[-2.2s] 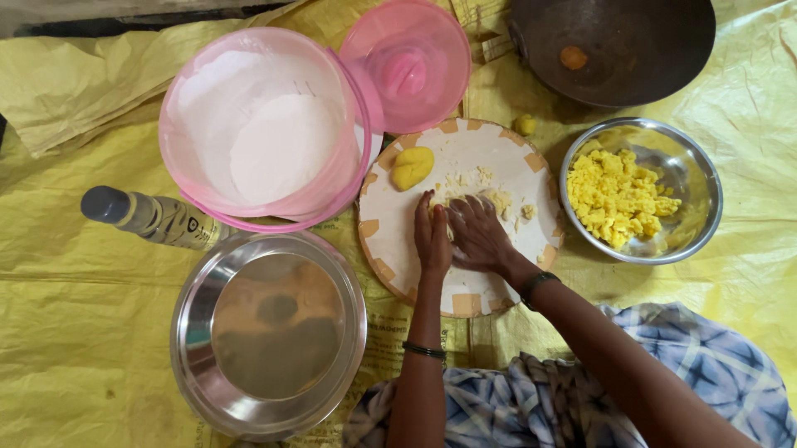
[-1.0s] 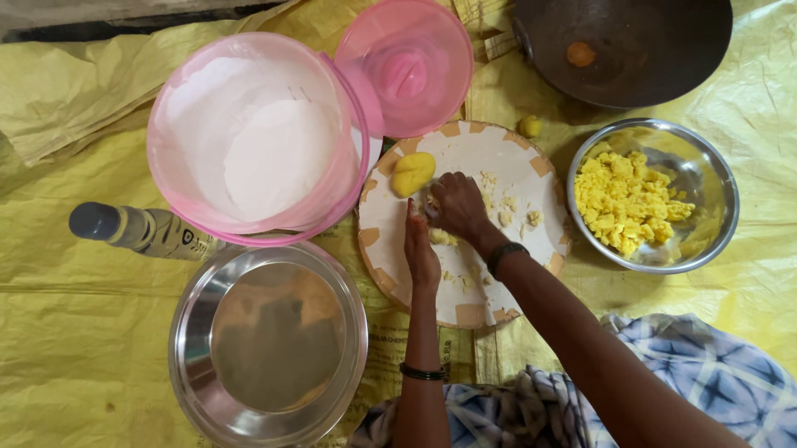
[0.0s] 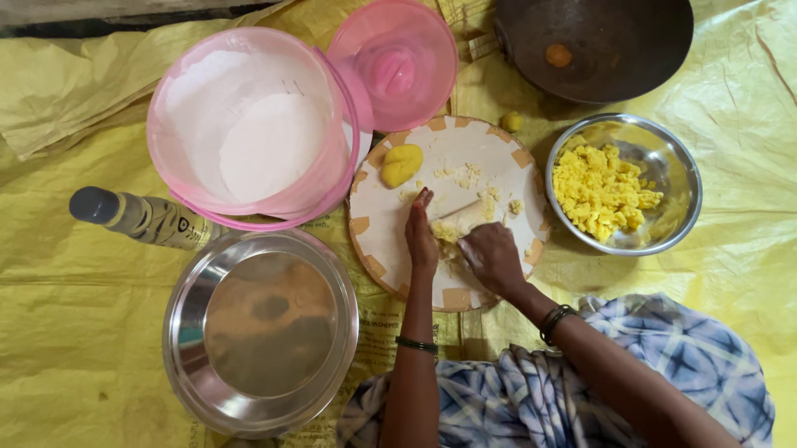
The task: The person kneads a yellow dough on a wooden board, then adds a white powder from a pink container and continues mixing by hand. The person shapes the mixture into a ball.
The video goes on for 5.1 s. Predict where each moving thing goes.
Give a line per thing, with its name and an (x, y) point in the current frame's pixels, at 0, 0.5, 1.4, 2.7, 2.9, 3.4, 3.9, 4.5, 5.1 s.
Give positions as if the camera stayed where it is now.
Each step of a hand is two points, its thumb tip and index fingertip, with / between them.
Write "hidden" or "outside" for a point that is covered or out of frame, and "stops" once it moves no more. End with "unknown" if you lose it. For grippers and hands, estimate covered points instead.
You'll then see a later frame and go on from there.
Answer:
pale yellow crumbly dough: (461, 221) (451, 225) (435, 212) (453, 202) (447, 178) (446, 210) (463, 233) (443, 219) (445, 177)
left hand: (416, 206)/(426, 191) (405, 203)/(413, 189) (401, 207)/(396, 191) (410, 206)/(408, 189) (413, 206)/(408, 189) (414, 208)/(409, 188) (407, 207)/(409, 187) (402, 203)/(407, 187) (415, 211)/(400, 186)
right hand: (461, 247)/(466, 238) (428, 254)/(427, 219) (426, 217)/(427, 200) (438, 206)/(448, 183) (434, 184)/(444, 168) (431, 230)/(445, 200) (462, 249)/(476, 242) (428, 230)/(439, 213) (431, 175)/(447, 164)

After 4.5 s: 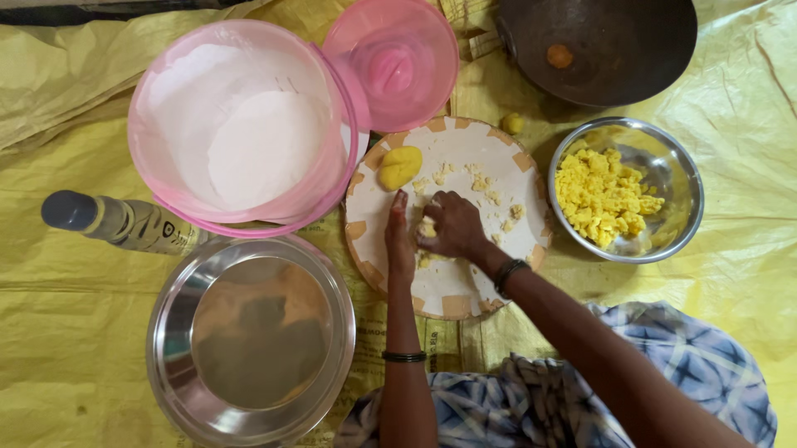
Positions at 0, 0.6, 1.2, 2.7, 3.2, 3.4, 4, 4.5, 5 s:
pale yellow crumbly dough: (436, 225) (437, 182) (446, 231) (423, 240) (423, 259) (422, 241) (443, 209) (447, 220) (472, 223)
left hand: (394, 210)/(397, 192) (407, 217)/(391, 191) (399, 212)/(392, 196) (369, 209)/(376, 194) (387, 209)/(394, 200) (390, 207)/(396, 199) (401, 205)/(404, 197) (408, 209)/(404, 200) (443, 205)/(439, 196)
right hand: (420, 237)/(432, 219) (423, 180)/(440, 168) (437, 270)/(445, 235) (411, 249)/(418, 234) (405, 270)/(415, 258) (409, 254)/(418, 237) (433, 220)/(440, 204) (432, 246)/(444, 214) (459, 237)/(478, 217)

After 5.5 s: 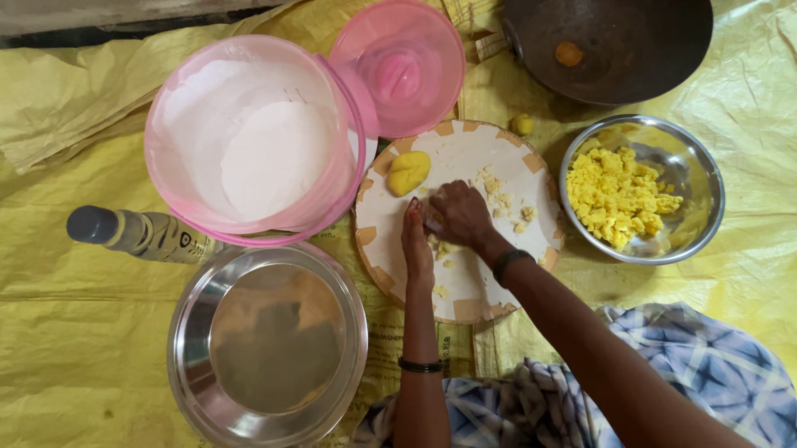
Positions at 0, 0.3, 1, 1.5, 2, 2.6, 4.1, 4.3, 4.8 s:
pale yellow crumbly dough: (442, 221) (437, 208) (471, 227) (476, 224) (477, 208) (502, 170) (501, 244) (491, 231) (493, 218)
left hand: (412, 214)/(414, 200) (413, 210)/(414, 199) (448, 221)/(451, 205) (521, 234)/(511, 198) (522, 199)/(499, 191) (550, 151)/(523, 142) (581, 244)/(566, 219) (569, 228)/(553, 218) (554, 179)/(542, 193)
right hand: (427, 219)/(436, 206) (423, 195)/(430, 186) (462, 260)/(462, 238) (557, 232)/(551, 227) (558, 205)/(551, 199) (574, 189)/(571, 183) (580, 193)/(575, 188) (580, 192)/(576, 189) (586, 188)/(584, 182)

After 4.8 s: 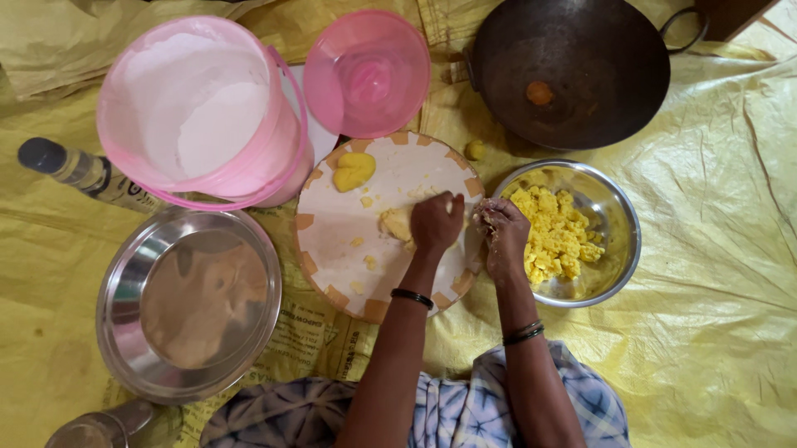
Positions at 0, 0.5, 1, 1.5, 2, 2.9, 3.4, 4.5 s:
pale yellow crumbly dough: (401, 223) (390, 227) (400, 225) (392, 203) (393, 216) (400, 185) (394, 208) (413, 212)
left hand: (463, 196)/(453, 207) (417, 227)/(388, 203) (433, 221)/(401, 198) (422, 182)/(402, 192) (430, 220)/(403, 193) (437, 171)/(413, 172) (431, 222)/(411, 195) (435, 216)/(418, 201)
right hand: (489, 210)/(486, 203) (482, 214)/(476, 207) (470, 220)/(466, 214) (469, 216)/(465, 212) (466, 220)/(463, 214) (466, 217)/(461, 212) (468, 219)/(465, 213) (477, 212)/(472, 206)

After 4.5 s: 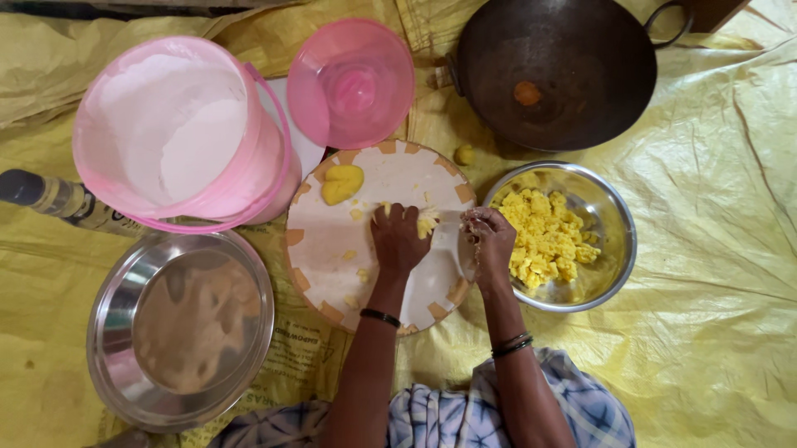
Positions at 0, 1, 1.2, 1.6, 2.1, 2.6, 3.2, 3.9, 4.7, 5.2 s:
pale yellow crumbly dough: (408, 223) (410, 234) (399, 240) (371, 244) (362, 214) (366, 260) (371, 263) (361, 290) (340, 245) (362, 272)
left hand: (431, 226)/(414, 212) (425, 265)/(420, 228) (401, 258)/(385, 222) (341, 250)/(346, 239) (318, 240)/(333, 233) (317, 235)/(329, 233) (307, 230)/(322, 231) (290, 230)/(313, 230) (290, 227)/(306, 225) (293, 226)/(312, 226)
right hand: (473, 222)/(468, 216) (446, 224)/(442, 214) (419, 234)/(422, 218) (366, 264)/(361, 233) (347, 216)/(357, 208) (341, 294)/(358, 260) (345, 290)/(354, 269) (340, 294)/(356, 286) (318, 260)/(334, 243) (360, 285)/(389, 266)

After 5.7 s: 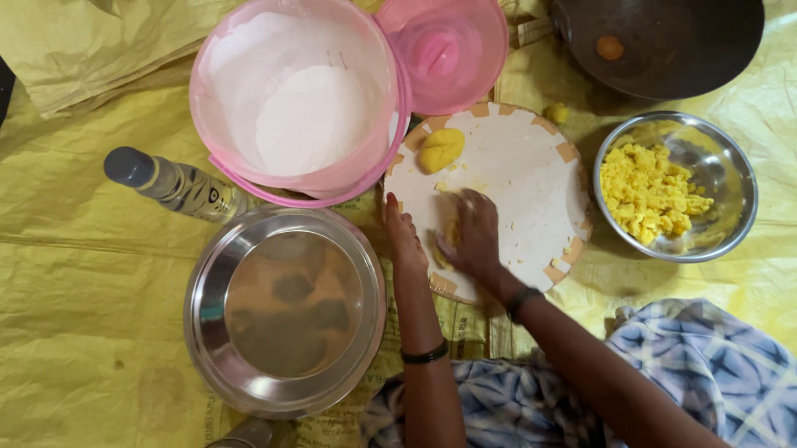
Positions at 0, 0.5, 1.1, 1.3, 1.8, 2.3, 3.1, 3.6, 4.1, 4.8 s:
pale yellow crumbly dough: (456, 229) (438, 236) (455, 246) (442, 232) (441, 259) (512, 259) (532, 240) (533, 200) (528, 189) (494, 201)
left hand: (391, 196)/(398, 196) (375, 201)/(379, 198) (379, 201)/(381, 201) (376, 202)/(381, 201) (391, 195)/(386, 190) (419, 193)/(409, 191) (428, 196)/(410, 194) (433, 193)/(411, 192) (441, 192)/(410, 193) (440, 188)/(408, 193)
right hand: (439, 233)/(457, 196) (424, 221)/(429, 214) (429, 270)/(450, 232) (423, 241)/(435, 217) (424, 266)/(435, 246) (493, 265)/(504, 246) (516, 244)/(524, 229) (517, 199)/(524, 190) (514, 196)/(522, 178) (463, 201)/(477, 194)

